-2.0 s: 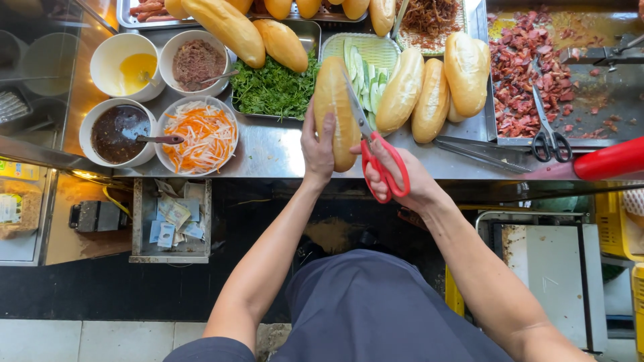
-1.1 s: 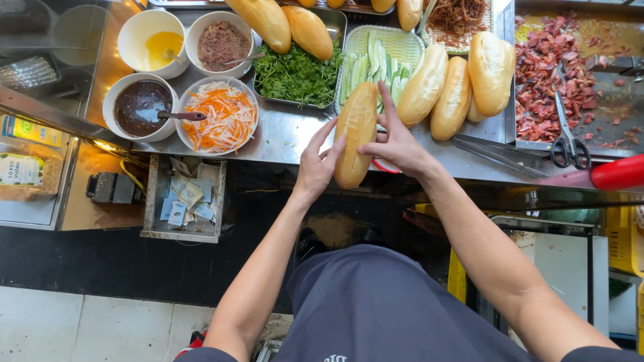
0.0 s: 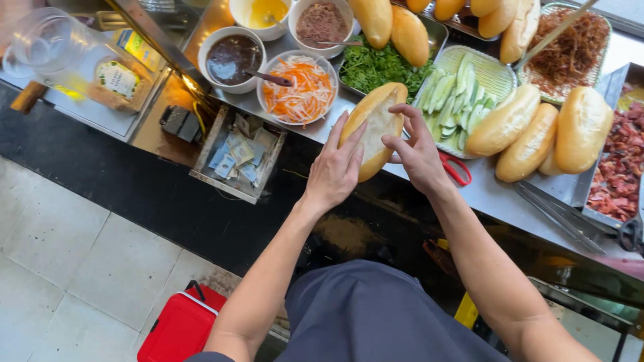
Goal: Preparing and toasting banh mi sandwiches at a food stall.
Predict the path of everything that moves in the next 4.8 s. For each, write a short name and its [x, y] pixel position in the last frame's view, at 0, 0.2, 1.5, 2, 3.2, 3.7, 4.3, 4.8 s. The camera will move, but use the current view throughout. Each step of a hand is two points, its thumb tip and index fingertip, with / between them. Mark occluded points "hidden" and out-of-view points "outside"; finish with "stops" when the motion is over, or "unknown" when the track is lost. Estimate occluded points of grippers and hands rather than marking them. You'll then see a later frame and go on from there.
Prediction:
baguette roll: [373, 131] [324, 105] [200, 20] [204, 19] outside outside outside outside
metal butter spoon: [276, 21] [276, 21] [276, 21] [280, 8] outside outside outside hidden
metal pâté spoon: [340, 43] [340, 43] [340, 43] [340, 43] [340, 43] [340, 43] outside [324, 4]
left hand: [358, 154]/[371, 126] [309, 141]/[314, 96] [230, 57]/[188, 17] [240, 64]/[182, 12] [255, 54]/outside [244, 47]/outside [262, 33]/outside [277, 32]/outside
right hand: [383, 142]/[393, 107] [337, 119]/[332, 94] outside outside outside outside outside [323, 14]/[320, 7]

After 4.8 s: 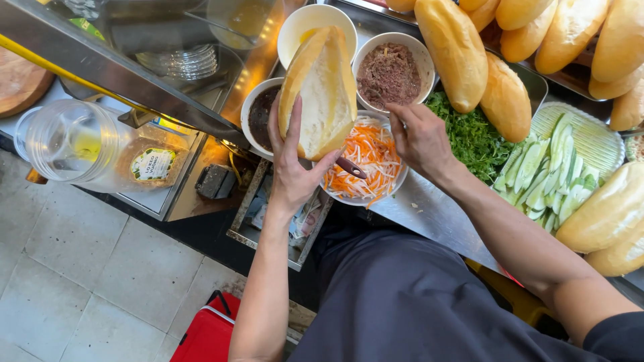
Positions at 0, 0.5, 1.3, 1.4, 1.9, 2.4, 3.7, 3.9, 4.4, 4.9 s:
baguette roll: [319, 94] [316, 96] [346, 88] [343, 74] [355, 79] [343, 67] [313, 72] [325, 85] [332, 111] [523, 176]
metal pâté spoon: [394, 109] [400, 113] [388, 79] [380, 102] [418, 44] [395, 81] [397, 124] [382, 102] [430, 92] [413, 97]
left hand: [339, 154]/[295, 97] [337, 155]/[295, 98] [363, 144]/[337, 74] [364, 132]/[336, 64] [366, 144]/[351, 76] [360, 132]/[333, 65] [344, 131]/[292, 62] [346, 147]/[318, 88] [351, 170]/[319, 107] [488, 237]/[504, 165]
right hand: [392, 118]/[389, 108] [405, 121]/[400, 115] [422, 104]/[414, 90] [397, 138]/[391, 122] [439, 57]/[431, 45] [426, 101]/[415, 89] [424, 149]/[415, 140] [417, 111]/[404, 104] [450, 99]/[444, 92] [624, 219]/[620, 201]

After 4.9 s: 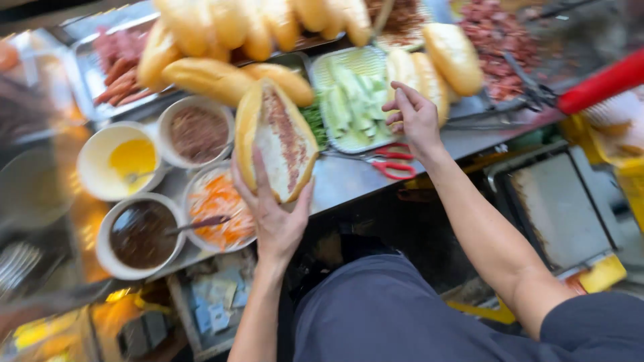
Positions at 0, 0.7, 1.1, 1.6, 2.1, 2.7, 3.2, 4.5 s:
baguette roll: [276, 141] [545, 88] [511, 94] [458, 106] [452, 95] outside outside hidden
baguette roll: [453, 58] [453, 58] [453, 58] [453, 58] [453, 58] [453, 58] [453, 58] [446, 107]
red squeeze bottle: [602, 85] outside outside [581, 78] [559, 64] [579, 91] [627, 90] [600, 101]
left hand: [318, 188]/[253, 147] [533, 143]/[518, 78] [511, 146]/[493, 91] [469, 153]/[446, 101] [465, 147]/[436, 90] outside outside [474, 129]/[468, 89]
right hand: [394, 96]/[386, 87] outside/[642, 80] outside [551, 98]/[574, 74] [590, 57]/[577, 48] outside/[607, 72] outside/[641, 75] [473, 119]/[496, 55]

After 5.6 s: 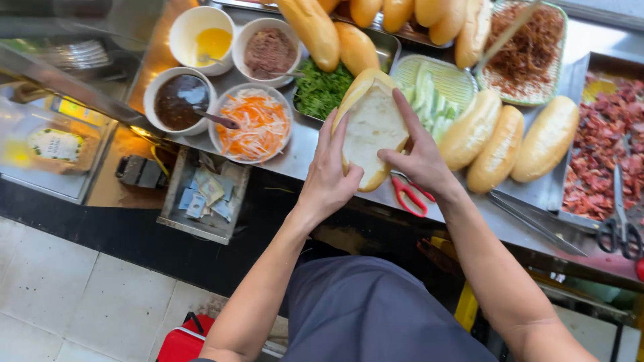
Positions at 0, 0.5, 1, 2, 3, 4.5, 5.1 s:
baguette roll: [369, 129] [199, 65] [149, 82] [149, 76] [158, 38] [191, 42] [201, 43]
metal butter spoon: [211, 59] [211, 59] [211, 59] [236, 34] [229, 100] hidden hidden
metal pâté spoon: [283, 74] [283, 74] [283, 74] [283, 74] [283, 74] [281, 52] [306, 50]
left hand: [352, 165]/[344, 111] [214, 111]/[163, 69] [175, 119]/[113, 83] [178, 112]/[111, 71] [192, 91]/[124, 35] [218, 87]/[151, 33] [221, 87]/[161, 28]
right hand: [380, 155]/[398, 88] [200, 85]/[202, 11] [213, 41]/[218, 12] [250, 4]/[241, 12] [230, 98]/[210, 87] [285, 49]/[283, 46] [320, 36]/[310, 42]

